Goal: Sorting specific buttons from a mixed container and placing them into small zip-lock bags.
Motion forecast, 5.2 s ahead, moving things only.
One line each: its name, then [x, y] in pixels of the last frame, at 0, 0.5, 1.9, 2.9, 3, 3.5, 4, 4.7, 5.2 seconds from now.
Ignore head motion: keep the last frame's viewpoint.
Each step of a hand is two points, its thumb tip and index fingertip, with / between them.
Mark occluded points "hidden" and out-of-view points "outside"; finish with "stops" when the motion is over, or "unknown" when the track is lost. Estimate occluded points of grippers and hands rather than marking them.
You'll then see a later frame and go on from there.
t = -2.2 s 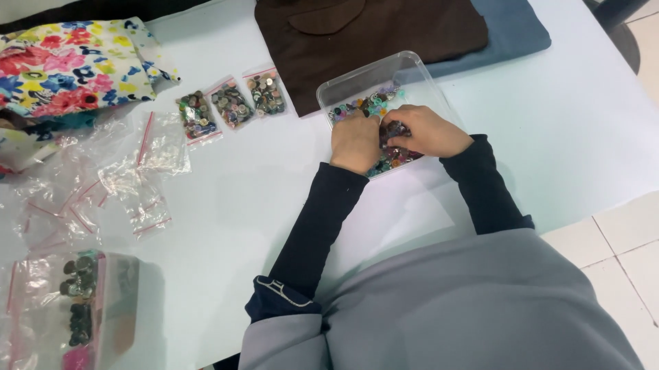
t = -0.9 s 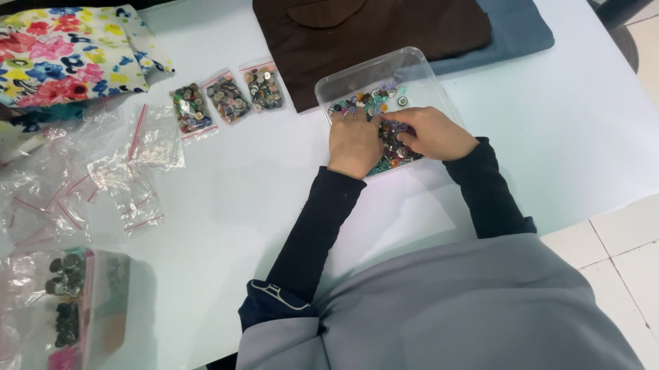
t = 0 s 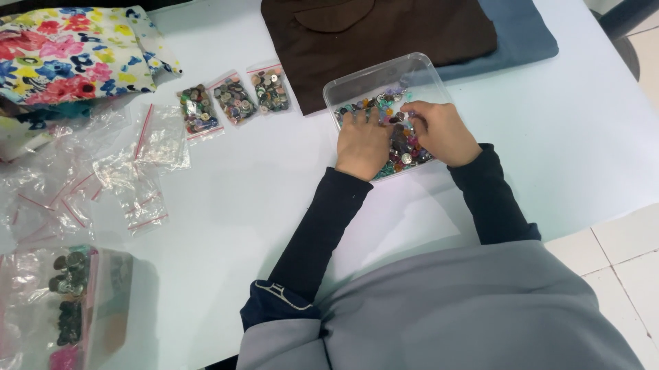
translucent purple button: hidden [390, 125] [278, 176] [281, 172] stops
translucent purple button: hidden [409, 104] [306, 164] hidden hidden hidden hidden hidden hidden
translucent purple button: hidden hidden hidden hidden hidden hidden [388, 114] [311, 153] [260, 179]
left hand: [385, 141]/[389, 131] [393, 133]/[386, 124] [275, 184]/[274, 176] [319, 164]/[320, 157] [351, 143]/[352, 134] [359, 130]/[362, 135] [352, 125]/[362, 129] [225, 192]/[218, 182] [232, 190]/[236, 185]
right hand: [411, 119]/[403, 111] [408, 110]/[404, 100] [295, 172]/[301, 163] [353, 133]/[349, 126] [377, 119]/[371, 108] [394, 137]/[388, 129] [390, 112]/[392, 112] [261, 205]/[259, 201] [258, 187]/[250, 179]

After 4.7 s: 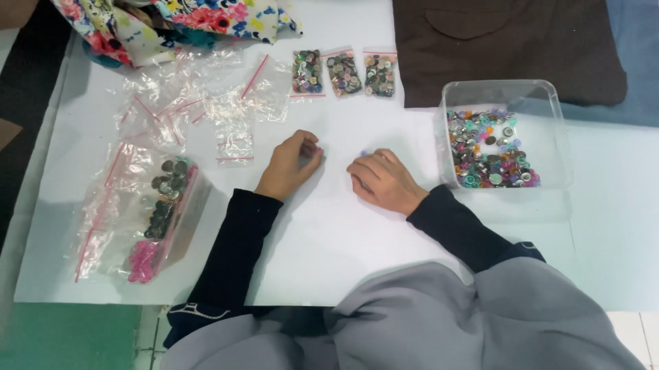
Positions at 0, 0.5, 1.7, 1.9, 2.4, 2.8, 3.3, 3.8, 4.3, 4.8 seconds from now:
translucent purple button: [403, 144] [345, 153] stops
small pink button: hidden [324, 153] [359, 128] hidden hidden hidden hidden hidden hidden hidden
left hand: [320, 154]/[316, 142] [327, 154]/[329, 151] [359, 133]/[367, 122] [468, 128]/[487, 113] [460, 132]/[470, 120] [468, 136]/[469, 134] [478, 144]/[471, 138] [485, 143]/[484, 141] [493, 145]/[488, 140] [422, 103]/[429, 90]
right hand: [351, 176]/[350, 171] [348, 159]/[342, 149] [486, 165]/[472, 158] [525, 118]/[523, 105] [486, 153]/[488, 123] [487, 156]/[497, 145] [494, 153]/[490, 138] [514, 133]/[509, 124] [515, 130]/[513, 122] [472, 173]/[479, 166]

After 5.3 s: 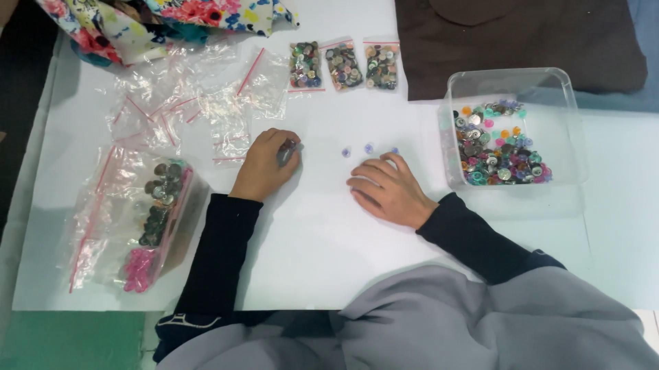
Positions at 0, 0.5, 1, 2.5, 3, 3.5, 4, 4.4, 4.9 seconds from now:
translucent purple button: hidden [328, 149] [322, 149] [310, 154] [314, 156] [314, 151] stops
left hand: [296, 153]/[298, 143] [300, 161]/[303, 152] [320, 161]/[316, 143] [307, 167]/[308, 147] [293, 159]/[296, 149] [315, 157]/[313, 149] [313, 154]/[310, 145] [336, 157]/[331, 136] [341, 150]/[339, 139]
right hand: [353, 191]/[349, 183] [327, 153]/[328, 143] [336, 155]/[339, 147] [361, 149]/[361, 136] [370, 148]/[370, 141] [384, 157]/[382, 139] [395, 148]/[390, 138] [366, 151]/[370, 135] [368, 149]/[370, 137]

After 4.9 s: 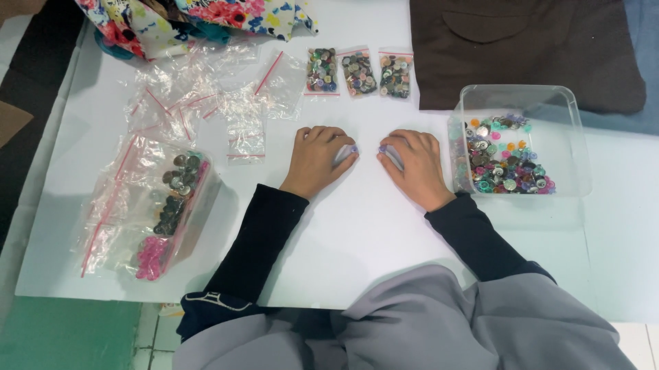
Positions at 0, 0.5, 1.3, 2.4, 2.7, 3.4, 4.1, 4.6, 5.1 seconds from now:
translucent purple button: hidden hidden hidden hidden [493, 123] [369, 149] [385, 165] stops
translucent purple button: hidden hidden hidden hidden [534, 125] [470, 145] [412, 164] [412, 162] hidden
left hand: [354, 155]/[352, 144] [419, 174]/[422, 155] [461, 140]/[464, 139] [463, 134]/[465, 136] [494, 124]/[493, 120] [375, 153]/[371, 144] [388, 171]/[382, 160] [388, 168]/[385, 158] [434, 157]/[439, 144]
right hand: [381, 155]/[383, 144] [441, 160]/[438, 148] [486, 159]/[487, 153] [509, 138]/[508, 131] [529, 128]/[521, 118] [471, 151]/[483, 145] [405, 166]/[413, 161] [408, 165]/[414, 160] [464, 169]/[458, 167]

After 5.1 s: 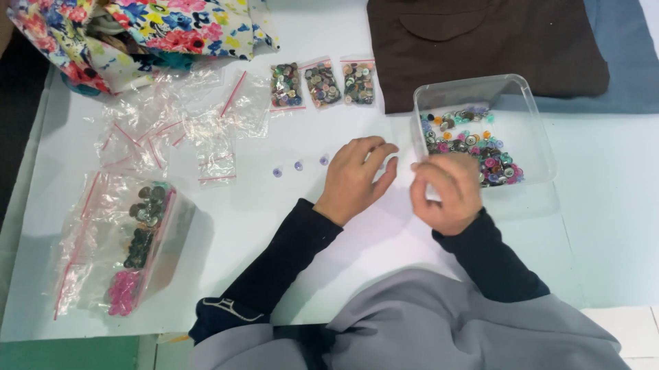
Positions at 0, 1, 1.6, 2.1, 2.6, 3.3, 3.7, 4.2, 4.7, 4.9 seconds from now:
translucent purple button: hidden hidden hidden [456, 102] [320, 152] hidden hidden [303, 169] hidden hidden
translucent purple button: hidden hidden hidden [485, 108] [409, 136] [323, 168] stops
left hand: [393, 160]/[395, 147] [431, 127]/[432, 130] [453, 115]/[455, 109] [462, 108]/[466, 95] [320, 156]/[320, 146] [299, 177]/[303, 170] [302, 176]/[309, 166] stops
right hand: [421, 170]/[414, 169] [454, 156]/[449, 148] [475, 127]/[465, 120] [492, 115]/[488, 108] [360, 199]/[355, 196] [326, 172]/[321, 167] [332, 171]/[326, 165] [330, 170]/[326, 162] [330, 171]/[329, 162] [328, 172]/[332, 168]

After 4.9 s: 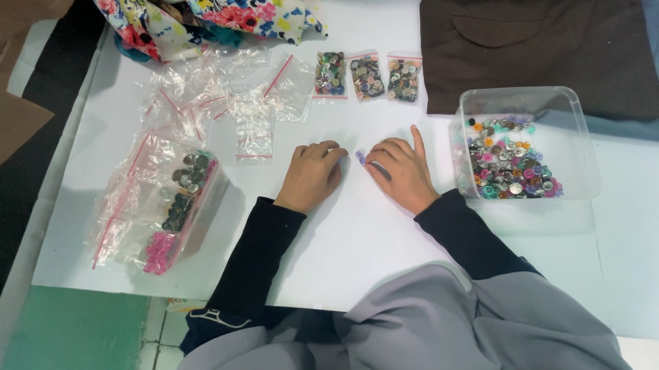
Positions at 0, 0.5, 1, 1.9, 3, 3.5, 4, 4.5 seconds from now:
small empty zip-lock bag: [254, 139] [254, 139] [254, 139] [254, 139] [254, 139] [254, 139] [254, 139] [287, 169]
left hand: [335, 168]/[345, 154] [379, 155]/[390, 139] [475, 140]/[477, 151] [501, 141]/[496, 135] [310, 168]/[307, 165] [266, 156]/[262, 139] [268, 148]/[268, 147] [301, 165]/[282, 149]
right hand: [365, 164]/[369, 161] [390, 173]/[389, 162] [505, 151]/[495, 138] [513, 156]/[514, 138] [317, 167]/[314, 157] [301, 161]/[296, 152] [292, 164]/[287, 151] [313, 168]/[303, 162]

